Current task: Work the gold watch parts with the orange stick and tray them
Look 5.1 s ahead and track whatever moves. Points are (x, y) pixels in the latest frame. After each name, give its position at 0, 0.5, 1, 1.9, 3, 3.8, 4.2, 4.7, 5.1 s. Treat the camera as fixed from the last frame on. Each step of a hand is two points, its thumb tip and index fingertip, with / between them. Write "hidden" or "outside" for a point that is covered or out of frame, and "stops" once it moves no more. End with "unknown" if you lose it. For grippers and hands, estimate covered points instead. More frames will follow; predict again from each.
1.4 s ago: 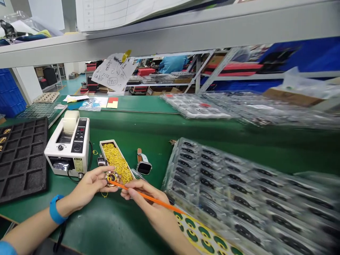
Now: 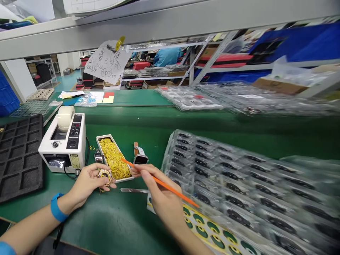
orange stick: (159, 183) (133, 196) (126, 187) (195, 169) (147, 203) (141, 180) (135, 181) (127, 186) (128, 179)
gold watch case: (105, 176) (106, 177) (110, 181) (99, 167) (108, 176) (113, 178) (112, 178) (109, 176) (111, 179)
dark round watch cover: hidden hidden hidden hidden (117, 183) (114, 178) (113, 177) (110, 174) (111, 175)
left hand: (114, 179)/(110, 170) (116, 182)/(111, 170) (116, 190)/(118, 174) (108, 171)/(102, 158) (109, 180)/(112, 164) (115, 186)/(118, 170) (117, 186)/(118, 170) (117, 177)/(114, 172) (116, 177)/(112, 175)
right hand: (142, 170)/(131, 171) (122, 181)/(116, 184) (117, 179)/(113, 182) (178, 162)/(169, 163) (130, 187)/(119, 182) (119, 176)/(120, 182) (118, 175)/(118, 182) (117, 177)/(116, 183) (115, 176)/(117, 183)

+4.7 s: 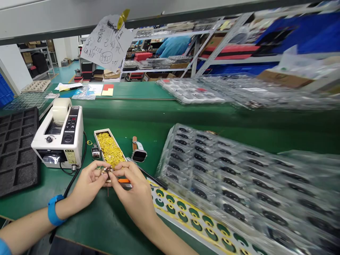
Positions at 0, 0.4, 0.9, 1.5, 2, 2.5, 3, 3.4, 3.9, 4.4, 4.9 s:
orange stick: (123, 181) (125, 175) (124, 172) (134, 198) (129, 187) (129, 189) (128, 191) (143, 181) (127, 199) (127, 197) (125, 183)
gold watch case: (106, 172) (107, 175) (107, 177) (103, 174) (105, 179) (105, 180) (104, 180) (103, 182) (102, 184) (103, 178) (103, 174)
left hand: (113, 174)/(111, 167) (113, 173)/(109, 170) (114, 177)/(109, 175) (111, 177)/(104, 167) (110, 180)/(114, 172) (109, 182)/(112, 175) (109, 182)/(112, 178) (109, 177)/(103, 175) (104, 188)/(103, 182) (112, 180)/(106, 181) (108, 171)/(103, 175)
right hand: (113, 172)/(113, 178) (111, 172)/(114, 178) (110, 174)/(115, 178) (116, 183)/(109, 180) (111, 175)/(108, 175) (112, 178)/(107, 178) (113, 178)/(108, 179) (123, 171)/(120, 173) (110, 186)/(110, 194) (112, 181)/(115, 192) (111, 174)/(116, 189)

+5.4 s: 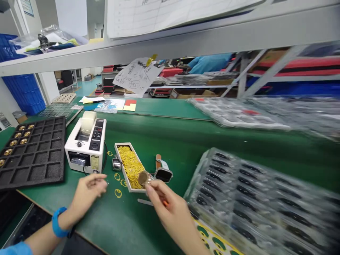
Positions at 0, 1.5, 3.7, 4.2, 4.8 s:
orange stick: (165, 203) (151, 192) hidden (163, 194) (169, 200)
gold watch case: (144, 179) (133, 196) (193, 147) stops
gold watch case: hidden hidden (85, 170) (126, 172) (128, 175)
left hand: (105, 180)/(108, 177) (132, 188)/(125, 197) (80, 158)/(83, 155) (125, 169)/(127, 162) (131, 177)/(130, 165)
right hand: (143, 184)/(144, 194) (142, 189)/(141, 201) unknown

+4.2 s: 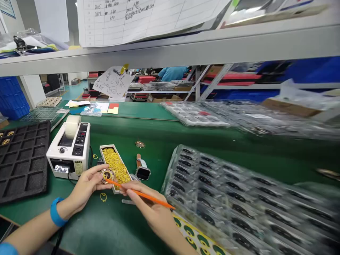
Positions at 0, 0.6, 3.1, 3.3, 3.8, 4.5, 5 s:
orange stick: (140, 194) (145, 200) hidden (157, 164) (233, 175) (167, 186) (137, 188)
gold watch case: (108, 176) (110, 179) (95, 173) (100, 173) (106, 182) (110, 184) (114, 187)
dark round watch cover: hidden hidden hidden hidden hidden (141, 178) (114, 187)
left hand: (107, 174)/(109, 166) (111, 181)/(112, 168) (106, 180)/(99, 166) (106, 181)/(100, 166) (110, 185)/(107, 175) (112, 189)/(114, 174) (116, 192)/(120, 179)

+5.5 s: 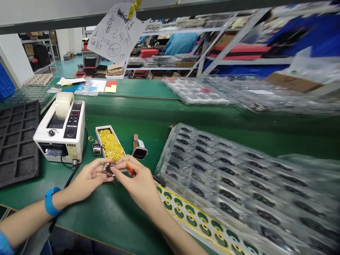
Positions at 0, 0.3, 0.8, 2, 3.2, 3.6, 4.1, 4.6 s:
orange stick: (130, 169) (127, 169) (125, 168) (127, 185) (132, 188) (127, 199) (128, 183) (126, 185)
gold watch case: (108, 169) (107, 169) (106, 169) (106, 175) (104, 175) (102, 177) (103, 170) (108, 174)
left hand: (112, 174)/(115, 161) (113, 173)/(113, 163) (112, 167)/(109, 164) (113, 172)/(111, 166) (112, 174)/(103, 171) (108, 179)/(103, 175) (111, 171)/(105, 176) (104, 178)/(110, 171)
right hand: (113, 167)/(113, 173) (112, 167)/(112, 173) (111, 166)/(114, 166) (112, 171)/(108, 169) (114, 173)/(110, 175) (111, 177)/(108, 182) (112, 172)/(115, 185) (110, 169)/(114, 183)

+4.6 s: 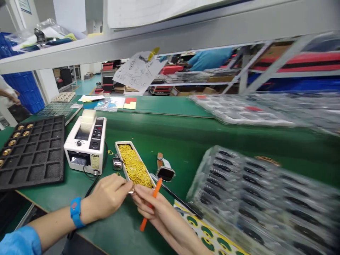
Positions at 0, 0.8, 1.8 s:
orange stick: (151, 204) (169, 191) (155, 191)
gold watch case: (131, 189) (142, 180) (136, 187)
left hand: (127, 192)/(133, 187) (98, 151)/(98, 157) (133, 183)/(127, 191)
right hand: (134, 183)/(138, 200) (153, 184)/(145, 189) (145, 186)/(143, 196)

